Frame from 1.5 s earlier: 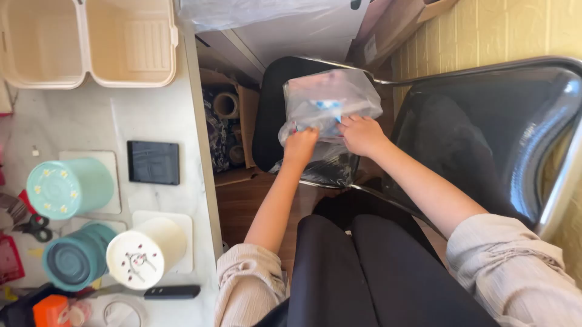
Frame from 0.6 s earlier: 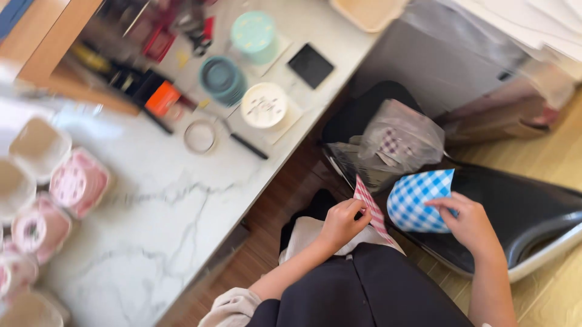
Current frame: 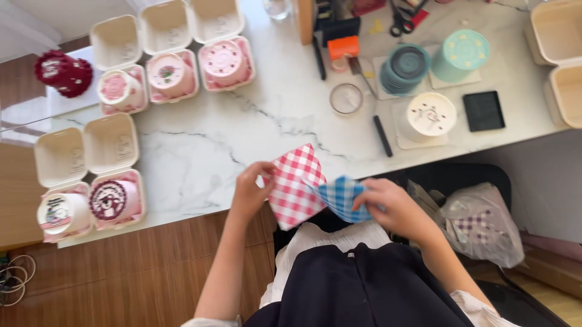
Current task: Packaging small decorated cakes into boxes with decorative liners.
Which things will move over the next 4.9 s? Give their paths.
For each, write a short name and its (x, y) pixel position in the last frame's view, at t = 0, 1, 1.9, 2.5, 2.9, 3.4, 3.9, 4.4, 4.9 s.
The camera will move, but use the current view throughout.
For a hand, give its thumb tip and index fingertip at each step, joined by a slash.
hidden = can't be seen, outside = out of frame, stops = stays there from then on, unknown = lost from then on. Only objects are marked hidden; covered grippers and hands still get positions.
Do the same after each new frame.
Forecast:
red gingham paper liner: (296, 186) (238, 151) (247, 151) stops
blue gingham paper liners: (344, 198) (321, 141) stops
black-handled offset spatula: (375, 111) (375, 97) (546, 127) (527, 121) (524, 135) (522, 147) (522, 149) (515, 155) (535, 182)
white cake with doodle and hearts: (428, 116) (428, 116) (428, 116) (436, 111) (432, 126) (433, 143) (432, 149) (433, 161) (441, 186)
white square cake board: (421, 126) (421, 126) (421, 126) (426, 124) (421, 137) (422, 151) (419, 156) (422, 165) (426, 190)
left hand: (276, 178)/(273, 169) (249, 169)/(238, 148) (384, 147)/(385, 135) (399, 153)/(394, 130) (397, 161)/(385, 144) (402, 176)/(391, 159) (399, 182)/(394, 180) (389, 170)/(406, 169) (394, 162)/(423, 171)
right hand: (369, 209)/(357, 206) (378, 132)/(394, 125) (492, 157)/(496, 159) (462, 139)/(468, 141) (459, 147)/(467, 149) (452, 165)/(470, 163) (453, 168)/(471, 166) (453, 182)/(469, 176) (465, 207)/(482, 203)

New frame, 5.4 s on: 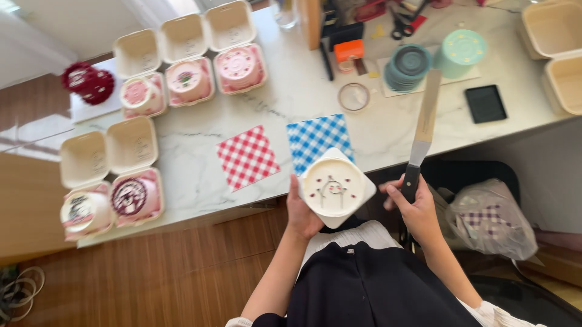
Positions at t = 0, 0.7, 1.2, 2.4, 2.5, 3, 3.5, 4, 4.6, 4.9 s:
black-handled offset spatula: (421, 143) (254, 238) (247, 259) (254, 234) (259, 227) (261, 198) (250, 187) (252, 185) (265, 181) (267, 183)
white cake with doodle and hearts: (333, 188) (189, 238) (207, 250) (229, 209) (234, 203) (236, 176) (227, 164) (229, 161) (243, 157) (245, 159)
white square cake board: (335, 189) (191, 239) (201, 251) (218, 213) (223, 207) (228, 181) (214, 168) (206, 159) (175, 183) (159, 182)
left hand: (293, 175)/(331, 169) (151, 259)/(176, 225) (159, 265)/(192, 233) (183, 222)/(213, 194) (188, 211)/(220, 188) (197, 182)/(227, 164) (188, 175)/(215, 156) (179, 170)/(205, 151) (144, 206)/(170, 180) (126, 213)/(151, 181)
right hand: (392, 189)/(400, 182) (281, 266)/(277, 269) (261, 281)/(263, 289) (265, 248)/(262, 260) (270, 242)/(269, 253) (271, 211)/(271, 221) (259, 199)/(259, 210) (261, 196)/(260, 206) (271, 193)/(271, 202) (272, 194)/(272, 203)

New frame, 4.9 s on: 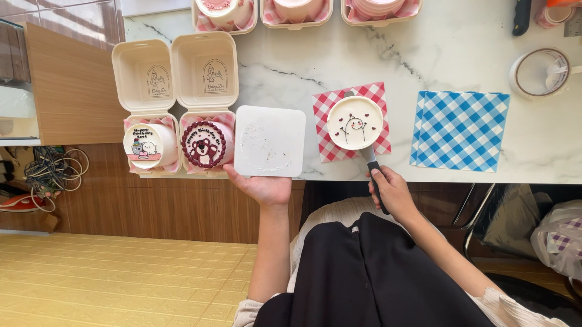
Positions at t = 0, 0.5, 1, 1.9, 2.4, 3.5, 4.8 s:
red gingham paper liner: (351, 123) (351, 123) (351, 123) (351, 123) (351, 123) (351, 123) (346, 177)
black-handled offset spatula: (368, 154) (373, 153) (379, 151) (364, 148) (367, 147) (367, 150) (374, 205)
white cake with doodle and hearts: (355, 123) (352, 115) (352, 115) (352, 115) (352, 115) (352, 115) (346, 172)
white square cake board: (270, 142) (377, 155) (564, 159) (571, 141) stops
left hand: (223, 168)/(245, 128) (310, 164)/(350, 131) (434, 211)/(451, 186) (321, 144)/(308, 143) (325, 145)/(314, 129) (319, 152)/(315, 140) (314, 183)/(321, 171)
right hand: (374, 170)/(368, 178) (408, 206)/(392, 196) (525, 198)/(507, 193) (369, 164)/(380, 147) (364, 161)/(374, 143) (366, 164)/(375, 144) (376, 209)/(378, 192)

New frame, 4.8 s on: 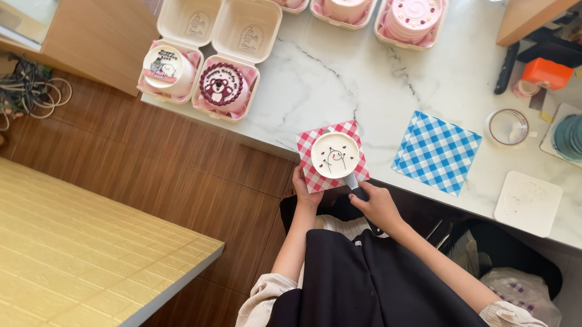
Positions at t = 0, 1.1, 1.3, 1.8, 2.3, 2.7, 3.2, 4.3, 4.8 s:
red gingham paper liner: (333, 157) (311, 175) (311, 170) (317, 143) (307, 127) (299, 120) (296, 114) (336, 101) (336, 101)
black-handled offset spatula: (351, 182) (335, 203) (342, 204) (432, 175) (346, 57) (334, 48) (331, 48) (524, 141) (568, 161)
white cake with doodle and hearts: (335, 155) (311, 174) (310, 167) (316, 137) (308, 122) (303, 114) (295, 110) (327, 95) (327, 95)
left hand: (300, 165)/(311, 157) (290, 177)/(304, 162) (290, 169)/(305, 154) (293, 138)/(314, 124) (293, 104)/(313, 95) (283, 114)/(300, 108) (246, 130)/(264, 129) (417, 176)/(417, 182) (517, 215)/(517, 213)
right hand: (350, 196)/(356, 184) (343, 216)/(349, 205) (354, 221)/(361, 213) (427, 220)/(436, 210) (337, 102)/(348, 92) (325, 95)/(336, 84) (326, 94)/(336, 83) (457, 176)/(450, 175) outside

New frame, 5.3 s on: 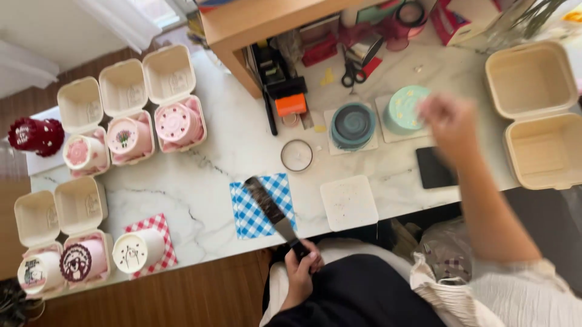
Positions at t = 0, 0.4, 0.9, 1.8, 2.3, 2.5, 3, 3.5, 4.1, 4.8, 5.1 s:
black-handled offset spatula: (277, 221) (353, 203) (367, 195) (371, 216) (377, 200) (374, 196) (370, 227) (378, 203) (379, 201) (370, 226) (377, 225)
left hand: (311, 253)/(312, 254) (356, 260)/(351, 242) (330, 240)/(319, 225) (332, 244)/(321, 232) (332, 245)/(314, 225) (332, 245)/(315, 226) (333, 244)/(310, 222) (332, 245)/(307, 221) (333, 244)/(306, 220) (311, 226)/(321, 205) (315, 211)/(325, 206)
right hand: (420, 108)/(421, 117) (360, 222)/(354, 224) (375, 198)/(382, 198) (376, 221)/(382, 217) (383, 205)/(389, 204) (379, 201)/(386, 200) (376, 231)/(380, 226) (383, 208)/(390, 205) (385, 205)/(391, 205) (373, 231)/(380, 227) (381, 234)/(388, 230)

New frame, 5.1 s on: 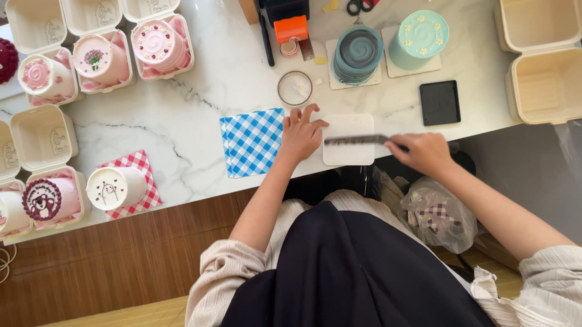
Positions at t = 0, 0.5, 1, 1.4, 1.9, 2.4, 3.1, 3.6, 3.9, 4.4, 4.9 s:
black-handled offset spatula: (380, 140) (373, 138) (405, 123) (330, 141) (312, 145) (323, 107) (352, 158) (301, 168) (291, 177) (202, 150) (289, 124)
white paper tissue: hidden hidden hidden hidden outside (567, 15) (385, 171) (321, 178) (323, 172) (390, 159) (346, 129)
left hand: (315, 132)/(325, 127) (321, 119)/(324, 126) (311, 119)/(319, 116) (328, 169)/(360, 161) (311, 170)/(342, 167) (319, 149)/(333, 145) (333, 175)/(325, 162) (285, 186)/(276, 173) (255, 197)/(246, 185) (202, 189)/(208, 189) (304, 168)/(298, 160)
right hand: (385, 148)/(391, 145) (378, 142)/(387, 140) (409, 156)/(398, 149) (361, 152)/(353, 139) outside outside (381, 113)/(385, 113) (290, 149)/(318, 162) (305, 134)/(325, 157) (398, 112)/(393, 131) (352, 122)/(350, 111)

